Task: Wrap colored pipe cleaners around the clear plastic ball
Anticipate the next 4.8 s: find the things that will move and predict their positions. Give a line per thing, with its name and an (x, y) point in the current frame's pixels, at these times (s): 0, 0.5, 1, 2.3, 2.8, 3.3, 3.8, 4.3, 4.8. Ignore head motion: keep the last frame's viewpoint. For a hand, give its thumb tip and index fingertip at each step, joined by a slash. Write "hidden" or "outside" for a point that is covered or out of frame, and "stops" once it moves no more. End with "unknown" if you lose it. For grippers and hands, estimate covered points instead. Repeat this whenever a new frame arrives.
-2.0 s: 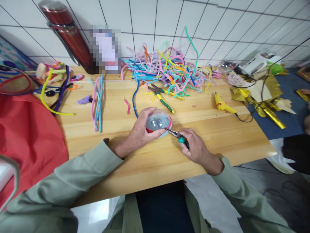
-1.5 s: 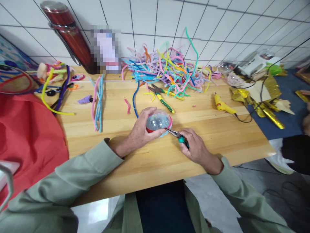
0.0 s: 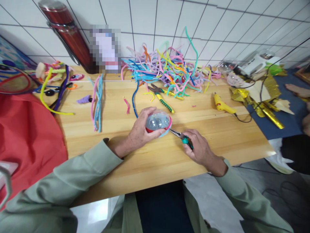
clear plastic ball wrapped in blue and red pipe cleaners: (158, 124) (158, 124) (158, 124) (159, 124) (160, 122) (161, 120) (157, 116) (160, 116) (163, 116)
teal-handled needle-nose pliers: (184, 138) (195, 125) stops
left hand: (163, 131)/(158, 110) (163, 131)/(158, 110) (163, 131)/(157, 110) (165, 132)/(159, 110) (160, 129)/(157, 108) (158, 123)/(158, 107) (161, 122)/(150, 101) (161, 121)/(149, 103) (146, 111)/(151, 108)
right hand: (184, 142)/(179, 133) (194, 130)/(192, 122) (174, 131)/(177, 118) (166, 128)/(168, 115) (167, 127)/(167, 112) (171, 122)/(171, 111) (168, 117)/(165, 106) (170, 116)/(162, 105) (176, 115)/(163, 107)

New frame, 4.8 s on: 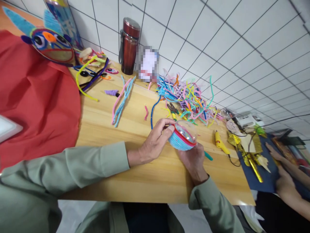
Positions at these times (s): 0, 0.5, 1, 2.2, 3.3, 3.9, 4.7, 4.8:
clear plastic ball wrapped in blue and red pipe cleaners: (183, 136) (182, 135) (180, 134) (196, 146) (188, 140) (182, 136) stops
left hand: (173, 127)/(176, 125) (174, 128)/(175, 124) (176, 132)/(175, 122) (188, 161)/(188, 129) (185, 149)/(180, 127) (180, 137)/(176, 125) (175, 131)/(175, 125) (175, 129)/(176, 126)
right hand: (194, 139)/(181, 127) (192, 138)/(181, 125) (191, 140)/(183, 125) (207, 156)/(200, 134) (205, 148)/(192, 130) (194, 140)/(187, 130) stops

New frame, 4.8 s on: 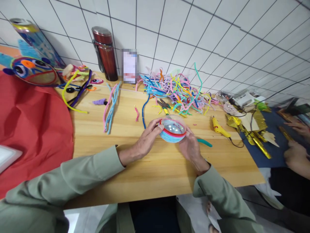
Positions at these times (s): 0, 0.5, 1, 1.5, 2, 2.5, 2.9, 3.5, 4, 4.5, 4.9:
clear plastic ball wrapped in blue and red pipe cleaners: (173, 129) (173, 129) (171, 128) (171, 129) (170, 128) (167, 129) (166, 129) (165, 130) (164, 130) (164, 130) (169, 129)
left hand: (163, 124)/(166, 121) (163, 123)/(164, 120) (163, 124)/(162, 122) (161, 125)/(163, 121) (164, 126)/(162, 121) (169, 133)/(159, 122) (169, 135)/(158, 121) (171, 137)/(157, 121) (170, 138)/(157, 122) (172, 139)/(157, 122) (161, 127)/(161, 120)
right hand: (184, 131)/(177, 123) (184, 131)/(176, 123) (181, 130)/(175, 124) (180, 130)/(176, 124) (179, 130)/(176, 124) (176, 131)/(174, 124) (175, 133)/(175, 125) (173, 135)/(175, 125) (172, 137)/(174, 125) (173, 137)/(174, 125) (178, 134)/(176, 125)

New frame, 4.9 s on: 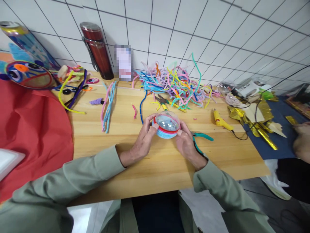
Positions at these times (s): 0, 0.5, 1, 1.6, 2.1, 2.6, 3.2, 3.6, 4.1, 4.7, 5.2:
clear plastic ball wrapped in blue and red pipe cleaners: (167, 125) (168, 126) (169, 126) (169, 126) (168, 125) (165, 125) (163, 125) (164, 129) (166, 136) (167, 131) (168, 133)
yellow hot glue gun: (220, 121) (220, 121) (220, 121) (220, 121) (220, 121) (220, 121) (220, 121) (220, 121) (218, 120) (216, 115) (204, 129)
left hand: (158, 123)/(158, 116) (158, 121)/(159, 116) (156, 120)/(161, 117) (159, 122)/(161, 115) (167, 130)/(159, 115) (168, 132)/(158, 114) (164, 131)/(157, 114) (168, 132)/(159, 117) (167, 144)/(165, 124) (170, 142)/(166, 122) (173, 145)/(168, 122)
right hand: (176, 130)/(174, 120) (176, 129)/(173, 121) (177, 130)/(175, 121) (178, 131)/(175, 120) (178, 129)/(174, 121) (176, 130)/(174, 121) (174, 133)/(173, 122) (181, 137)/(179, 126) (224, 129)/(222, 120) (211, 123)/(207, 121) (200, 137)/(193, 128)

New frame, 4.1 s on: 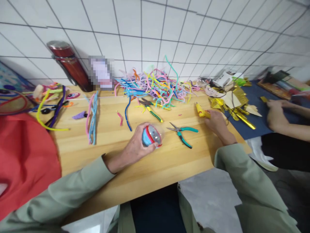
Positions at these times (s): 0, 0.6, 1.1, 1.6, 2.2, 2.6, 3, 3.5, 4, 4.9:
yellow hot glue gun: (201, 112) (196, 108) (184, 123) (184, 121) (166, 119) (164, 120) (162, 121) (160, 122) (160, 123) (163, 121)
left hand: (155, 143)/(150, 125) (156, 141)/(150, 123) (159, 143)/(152, 123) (159, 145)/(152, 124) (158, 143)/(155, 127) (150, 134)/(154, 128) (151, 134)/(152, 129) (152, 134)/(152, 129) (151, 134)/(151, 129) (158, 147)/(152, 129)
right hand: (207, 119)/(205, 111) (192, 116)/(190, 115) (181, 131)/(176, 124) (181, 130)/(178, 128) (158, 133)/(161, 122) (159, 136)/(159, 122) (157, 136)/(159, 121) (157, 138)/(158, 121) (157, 138)/(158, 121) (159, 134)/(160, 121)

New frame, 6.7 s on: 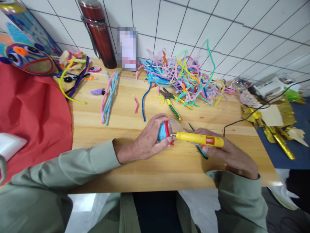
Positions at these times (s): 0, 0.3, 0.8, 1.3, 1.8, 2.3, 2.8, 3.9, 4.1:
yellow hot glue gun: (200, 139) (200, 139) (200, 138) (201, 139) (201, 139) (201, 139) (200, 138) (212, 129) (223, 112)
right hand: (199, 148)/(191, 136) (198, 147)/(191, 136) (200, 147)/(192, 133) (200, 147)/(194, 136) (200, 147)/(194, 133) (199, 147)/(193, 137) (199, 146)/(192, 136) (208, 136)/(202, 132) (217, 119)/(215, 118)

